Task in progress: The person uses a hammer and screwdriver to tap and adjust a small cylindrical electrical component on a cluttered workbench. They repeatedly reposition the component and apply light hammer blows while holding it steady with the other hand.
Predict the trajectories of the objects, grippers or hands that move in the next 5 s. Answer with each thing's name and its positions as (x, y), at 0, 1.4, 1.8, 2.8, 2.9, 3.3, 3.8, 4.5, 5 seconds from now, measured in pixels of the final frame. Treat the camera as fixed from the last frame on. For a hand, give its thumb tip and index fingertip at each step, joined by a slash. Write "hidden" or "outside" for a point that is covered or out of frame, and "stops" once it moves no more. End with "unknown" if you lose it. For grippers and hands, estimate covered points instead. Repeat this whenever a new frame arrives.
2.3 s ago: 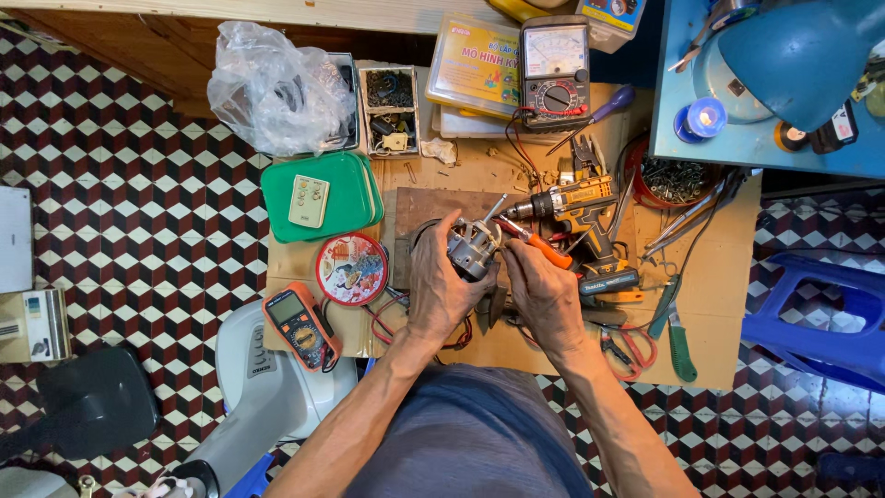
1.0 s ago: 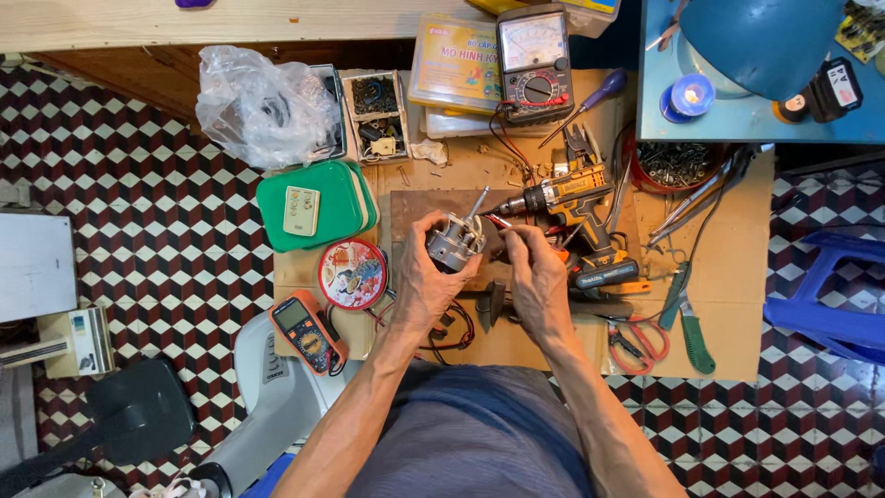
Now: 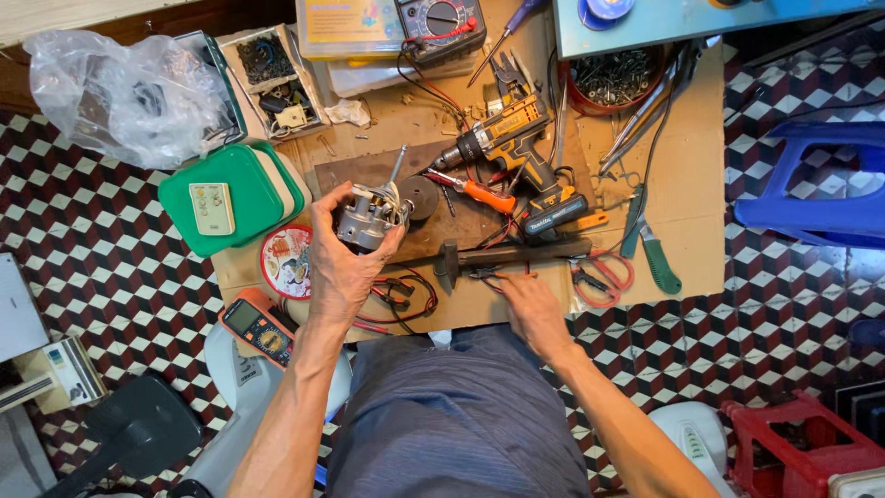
small silver electric motor with shaft: (369, 219) (355, 214) stops
small orange-handled cutting pliers: (492, 275) hidden hidden (411, 199) (411, 201) (418, 202) (432, 197) (393, 179) (389, 172)
left hand: (401, 232)/(347, 189) (384, 226)/(327, 187) stops
right hand: (511, 304)/(505, 279) (462, 205)/(464, 199) (459, 215)/(464, 204) (429, 216)/(421, 180) (426, 215)/(421, 184) (423, 211)/(417, 188) (425, 202)/(438, 193) (379, 201)/(378, 192) (372, 195)/(368, 185)

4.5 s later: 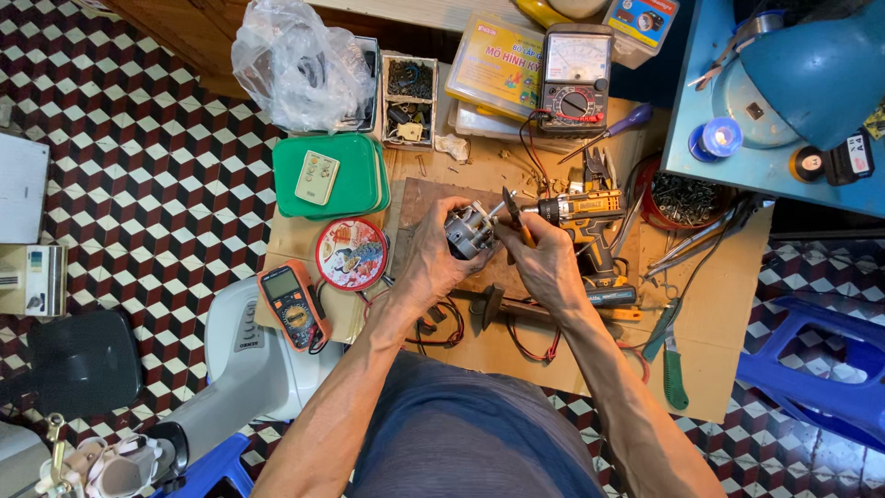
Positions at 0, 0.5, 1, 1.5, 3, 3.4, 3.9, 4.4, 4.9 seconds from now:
small orange-handled cutting pliers: (519, 220) (515, 213) (500, 225) (518, 220) hidden hidden hidden hidden hidden
thin dark metal punch pin: hidden hidden hidden hidden hidden (529, 242) (512, 235) (504, 237) (498, 234)
right hand: (500, 232)/(498, 225) (493, 225)/(490, 216) (490, 240)/(486, 224) (504, 232)/(504, 226) (510, 260)/(517, 256) (525, 254)/(528, 244) (522, 243)/(519, 235) (509, 248)/(513, 232) (502, 251)/(502, 236)

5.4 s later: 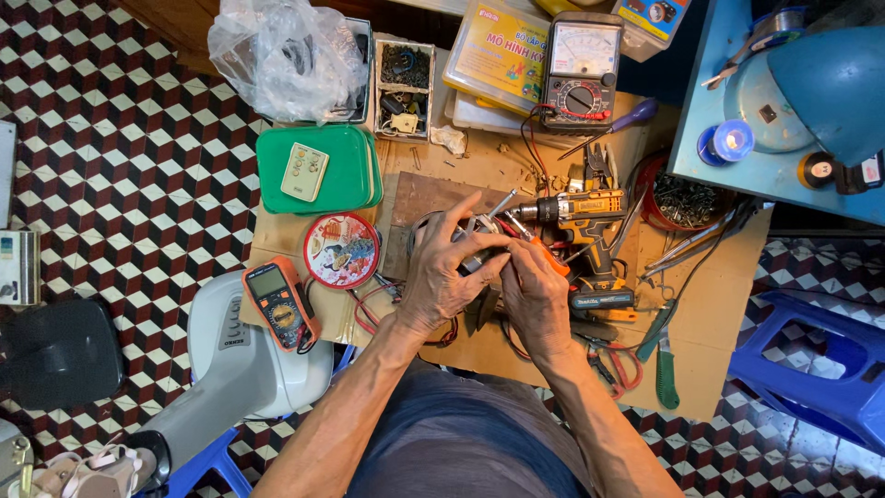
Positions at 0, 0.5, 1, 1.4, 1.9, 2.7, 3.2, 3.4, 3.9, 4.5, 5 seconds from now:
dark steel hammer: (582, 329) (582, 329) (582, 329) (582, 329) (582, 329) (582, 329) (582, 329) (540, 327) (558, 357) (510, 320) (511, 321)
left hand: (506, 262)/(504, 240) (507, 255)/(507, 235) (496, 272)/(508, 234) (498, 257)/(504, 234) (492, 277)/(503, 236) (511, 247)/(508, 233) (509, 248)/(514, 235) (503, 249)/(512, 234) (500, 248)/(505, 235) (500, 253)/(494, 233) (498, 256)/(499, 238)
right hand: (505, 258)/(506, 241) (507, 255)/(505, 235) (507, 252)/(508, 232) (504, 254)/(504, 231) (503, 252)/(507, 238) (510, 251)/(507, 231) (501, 320)/(500, 293) (499, 313)/(499, 295) (542, 314)/(549, 271) (504, 340)/(533, 291) (506, 339)/(536, 291)

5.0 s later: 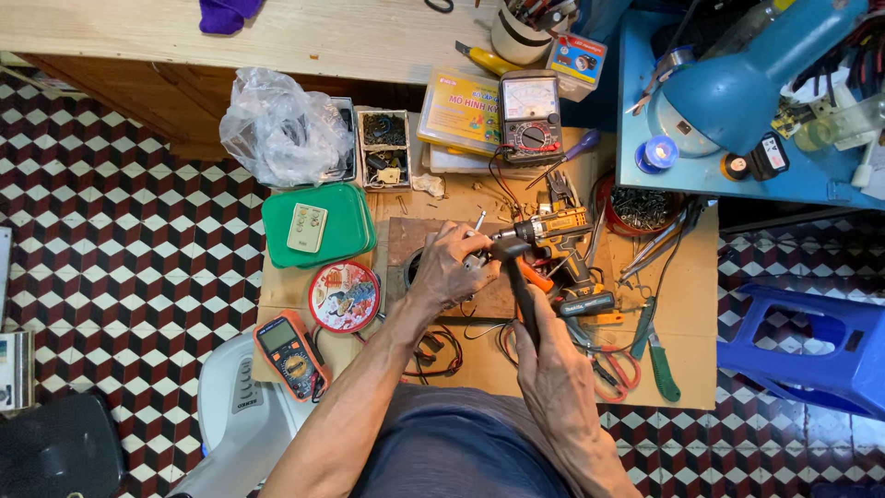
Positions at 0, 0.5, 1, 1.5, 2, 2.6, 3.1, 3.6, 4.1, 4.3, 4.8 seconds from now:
small silver electric motor with shaft: (473, 259) (476, 255) (482, 256) (482, 257) (482, 261) (493, 266) (492, 260) (481, 257) (467, 256) (472, 258) (486, 266)
dark steel hammer: (521, 292) (533, 296) (562, 298) (550, 295) (551, 290) (538, 277) (578, 303) stops
round metal disc with tube socket: hidden hidden hidden hidden hidden (506, 262) (506, 262) (478, 267) (479, 264) (482, 262) (494, 261)
left hand: (497, 267)/(494, 251) (498, 268)/(498, 250) (510, 283)/(501, 251) (504, 280)/(497, 253) (507, 288)/(500, 249) (508, 290)/(511, 249) (499, 278)/(509, 246) (485, 265)/(495, 242) (472, 262)/(476, 241) (477, 265)/(483, 243) (488, 283)/(504, 255)
right hand: (519, 326)/(535, 279) (525, 328)/(543, 289) (538, 334)/(567, 287) (532, 333)/(560, 285) (536, 328)/(554, 284) (506, 290)/(517, 282) (514, 292)/(532, 268) (480, 279)/(483, 267) (477, 283)/(480, 266) (478, 283)/(480, 265) (486, 279)/(489, 264)

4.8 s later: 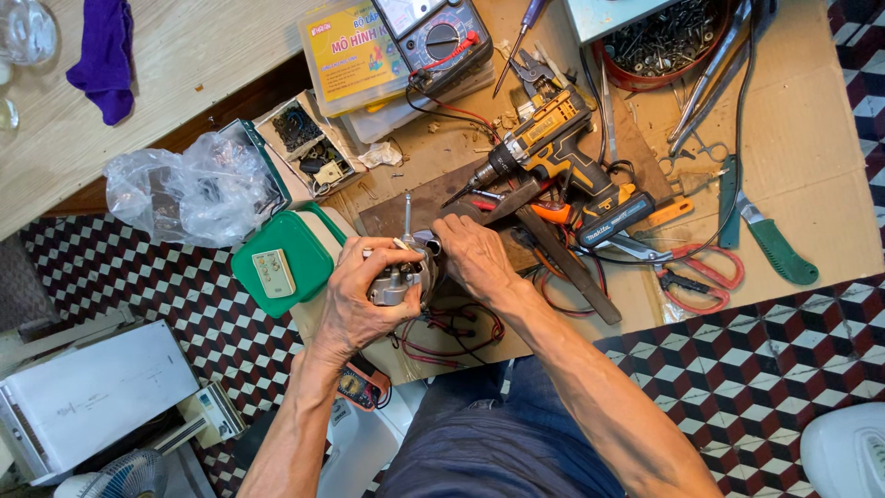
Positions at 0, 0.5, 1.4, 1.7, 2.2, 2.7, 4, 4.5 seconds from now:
small silver electric motor with shaft: (400, 277) (401, 277) (392, 278) (391, 271) (397, 262) (397, 265) (411, 257) (407, 263)
dark steel hammer: (553, 249) (553, 249) (524, 243) (513, 276) (366, 409) (353, 395) (377, 439) (377, 370)
round metal disc with tube socket: (431, 246) (436, 247) (411, 257) hidden hidden hidden hidden hidden
left hand: (416, 291)/(415, 255) (416, 292)/(415, 259) (413, 299)/(408, 267) (411, 290)/(406, 263) (418, 280)/(407, 247) (417, 282)/(408, 245) (427, 275)/(418, 235) (427, 277)/(415, 239)
right hand: (452, 251)/(445, 237) (456, 252)/(448, 238) (534, 263)/(550, 240) (516, 296)/(526, 285) (402, 410)/(410, 368) (391, 400)/(397, 360) (384, 462)/(433, 419) (402, 376)/(416, 337)

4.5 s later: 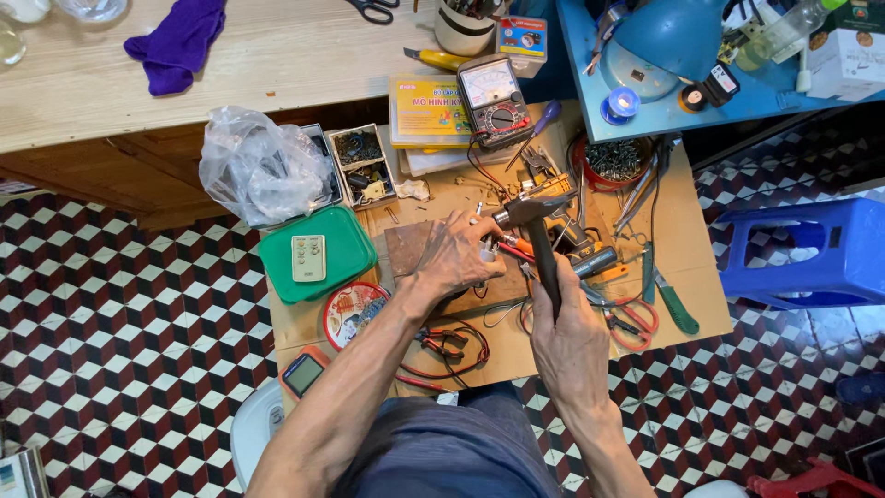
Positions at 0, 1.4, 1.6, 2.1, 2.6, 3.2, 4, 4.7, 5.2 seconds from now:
dark steel hammer: (545, 260) (526, 262) (603, 238) (550, 257) (530, 264) (528, 261) (607, 278) (539, 297) (581, 274)
left hand: (499, 261)/(497, 231) (501, 262)/(496, 227) (499, 264)/(498, 233) (500, 261)/(496, 231) (497, 260)/(494, 230) (499, 262)/(493, 229) (499, 264)/(496, 230) (490, 268)/(489, 241) (483, 275)/(481, 216)
right hand: (537, 287)/(557, 252) (523, 293)/(538, 259) (578, 295)/(620, 255) (543, 290)/(560, 260) (527, 294)/(544, 259) (524, 295)/(539, 261) (557, 281)/(586, 242) (534, 313)/(538, 286) (492, 257)/(486, 238)

